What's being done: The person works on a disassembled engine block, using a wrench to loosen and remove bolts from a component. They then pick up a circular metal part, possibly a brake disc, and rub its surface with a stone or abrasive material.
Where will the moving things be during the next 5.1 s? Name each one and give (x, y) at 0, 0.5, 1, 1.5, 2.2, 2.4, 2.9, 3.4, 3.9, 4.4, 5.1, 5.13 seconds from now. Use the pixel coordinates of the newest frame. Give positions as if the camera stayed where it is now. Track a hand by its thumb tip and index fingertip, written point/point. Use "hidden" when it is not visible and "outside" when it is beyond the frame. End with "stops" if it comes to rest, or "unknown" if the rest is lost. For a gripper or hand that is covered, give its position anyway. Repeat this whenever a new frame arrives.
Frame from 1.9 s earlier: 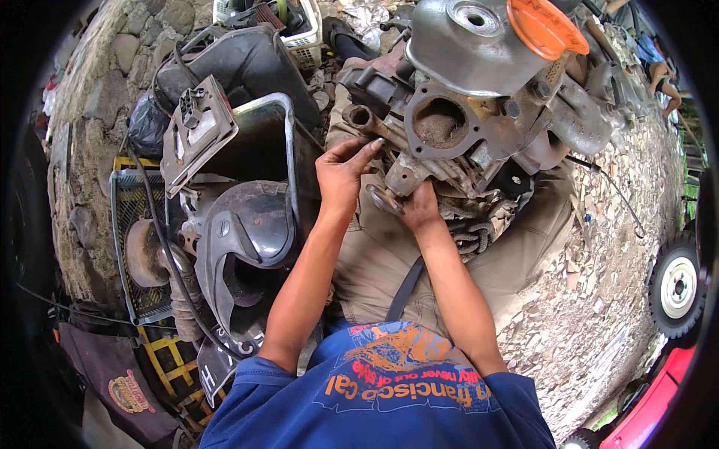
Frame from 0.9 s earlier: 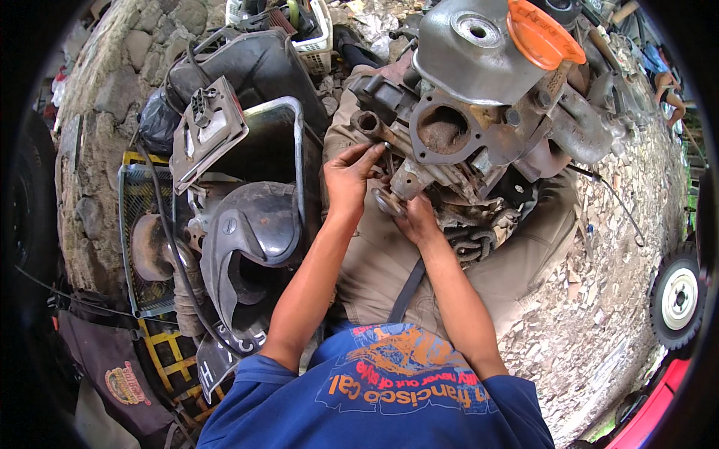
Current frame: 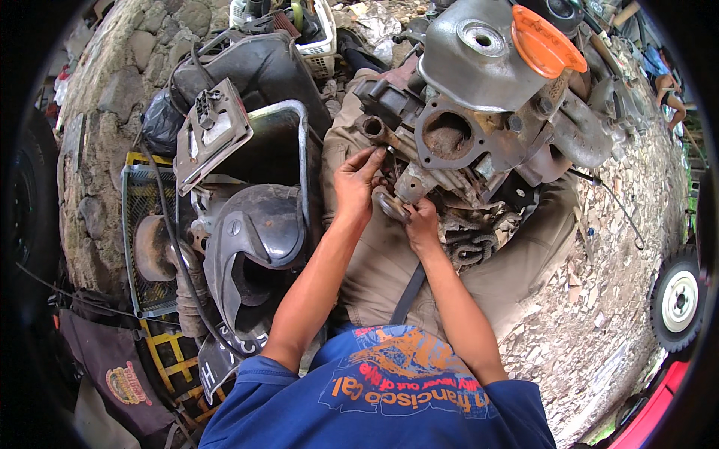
left hand: (382, 152)/(382, 149) (382, 151)/(385, 149) (387, 153)/(386, 154) (391, 157)/(391, 158) (390, 152)/(386, 151) (390, 153)/(386, 150) (387, 152)/(386, 152) (387, 154)/(384, 153) (397, 152)/(391, 151) (391, 151)/(386, 153) stops
right hand: (403, 194)/(396, 197) (430, 187)/(425, 183) (451, 208)/(451, 201) (452, 204)/(445, 196) (407, 188)/(396, 178) (404, 180)/(394, 171) (438, 207)/(428, 210) (409, 213)/(401, 214) (406, 192)/(401, 180) (406, 189)/(399, 183) (425, 185)/(418, 179) (426, 185)/(419, 180)

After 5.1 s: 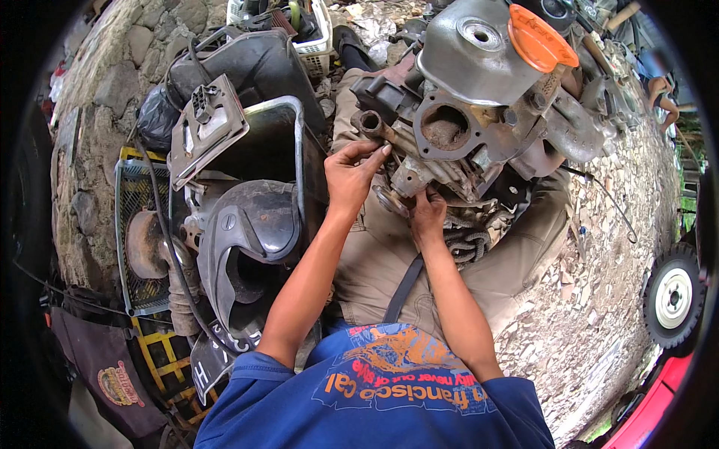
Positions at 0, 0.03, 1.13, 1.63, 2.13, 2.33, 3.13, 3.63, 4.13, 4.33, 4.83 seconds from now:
slim metal wrench: (398, 162) (397, 162) (402, 170) (391, 165) (397, 163) (410, 172) (389, 168) (401, 173) (394, 165) (386, 167) (385, 165)
right hand: (417, 182)/(410, 177) (419, 182)/(411, 177) (424, 209)/(425, 198) (392, 193)/(395, 187) (404, 193)/(406, 181) (430, 211)/(430, 200) (389, 182)/(391, 168) (424, 219)/(429, 216) (409, 200)/(410, 190) (395, 191)/(398, 178) (381, 178)/(380, 165)

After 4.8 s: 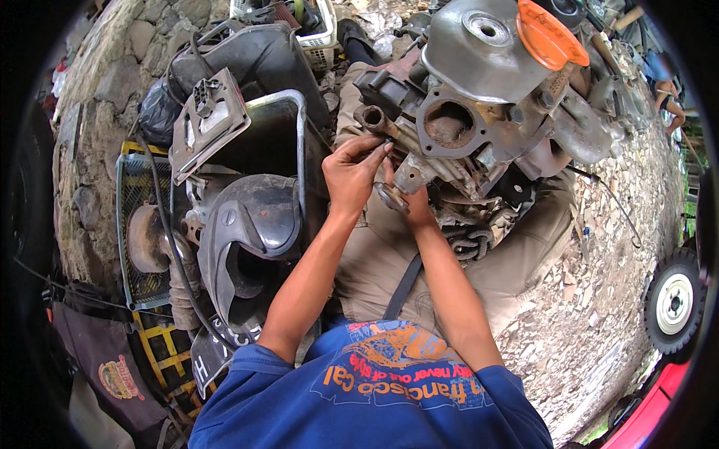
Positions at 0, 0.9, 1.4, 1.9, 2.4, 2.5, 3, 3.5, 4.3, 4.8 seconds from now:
slim metal wrench: (389, 161) (406, 165) (403, 162) (397, 165) (387, 162) (388, 162) (409, 170) (392, 163) (399, 168) (385, 161)
right hand: (385, 173)/(384, 161) (426, 212)/(433, 212) (425, 196)/(426, 184) (409, 194)/(411, 185) (385, 178)/(384, 163) (390, 180)/(389, 167) (425, 200)/(427, 191) (392, 183)/(394, 169) (415, 203)/(416, 194) (386, 178)/(387, 159)

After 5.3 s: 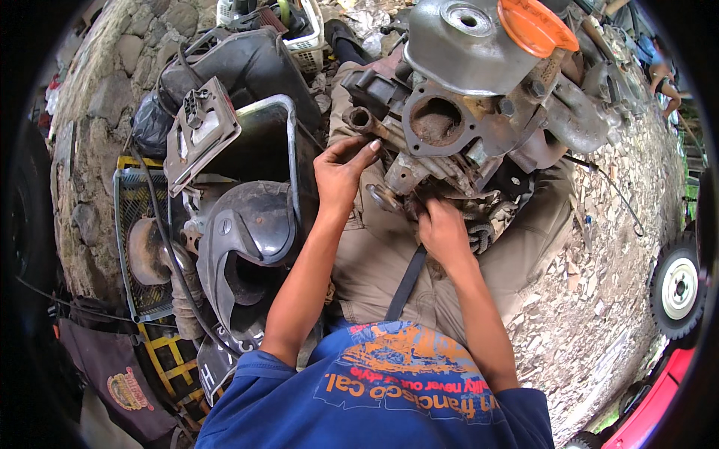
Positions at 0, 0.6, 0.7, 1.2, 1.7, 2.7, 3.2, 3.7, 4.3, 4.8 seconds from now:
right hand: (421, 208)/(422, 201) (384, 176)/(383, 168) (386, 179)/(385, 170) (420, 206)/(424, 207) (411, 203)/(413, 194) (388, 183)/(391, 175) (401, 184)/(405, 176) (415, 192)/(418, 186) (427, 200)/(428, 188) (402, 194)/(403, 183)

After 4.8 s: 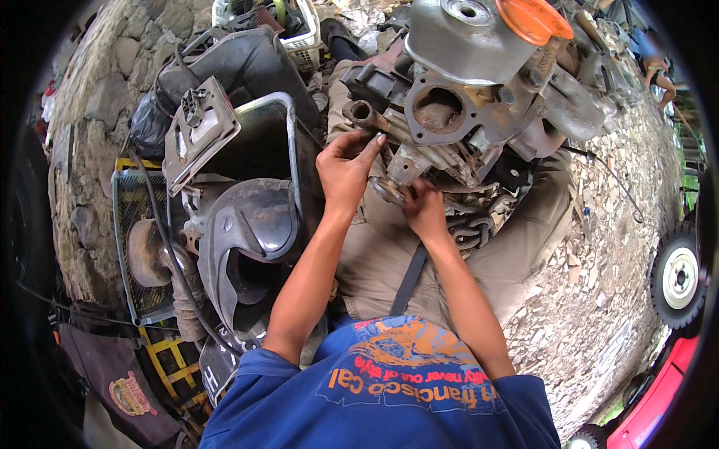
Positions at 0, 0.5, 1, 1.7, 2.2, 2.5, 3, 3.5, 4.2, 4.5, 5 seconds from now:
slim metal wrench: (391, 156) (383, 157) (383, 156) (399, 160) (383, 156) (392, 151) (402, 159) (400, 161) (407, 167) (405, 166) (399, 163)
left hand: (378, 141)/(372, 136) (380, 143)/(372, 136) (381, 141)/(374, 135) (381, 140)/(377, 139) (381, 141)/(373, 134) (378, 139)/(371, 135) (382, 142)/(375, 136) (385, 143)/(379, 140) (378, 133)/(377, 135) (361, 125)/(372, 137) (362, 118)/(388, 134)
right hand: (403, 188)/(403, 178) (380, 160)/(379, 148) (381, 168)/(380, 150) (416, 195)/(417, 181) (382, 170)/(382, 157) (403, 180)/(404, 172) (417, 188)/(420, 180) (416, 197)/(417, 188) (422, 200)/(417, 195) (422, 197)/(418, 189) (424, 196)/(427, 196)

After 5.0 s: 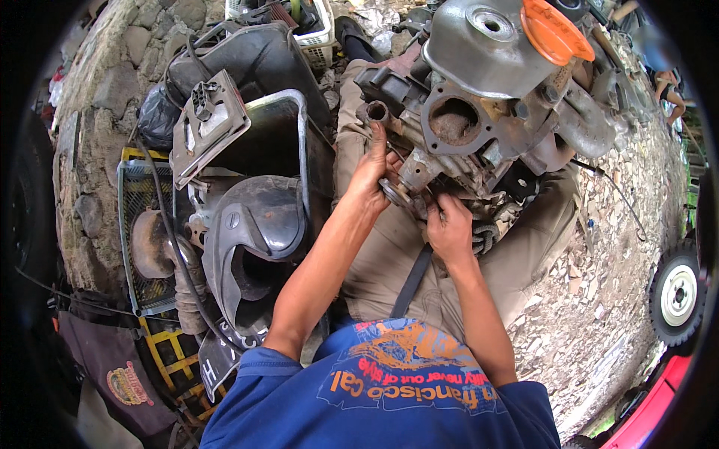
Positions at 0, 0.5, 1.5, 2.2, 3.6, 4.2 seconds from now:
slim metal wrench: (409, 168) (409, 165) (408, 187) (347, 157) (403, 131) (426, 157)
left hand: (375, 121)/(399, 138) (376, 123)/(393, 142) (379, 144)/(395, 146) (291, 136)/(300, 122) (391, 145)/(395, 138) (396, 147)/(397, 139)
right hand: (433, 202)/(435, 203) (427, 194)/(431, 184) (425, 203)/(429, 193) (430, 216)/(434, 188) (407, 140)/(420, 133) (450, 187)/(459, 180)

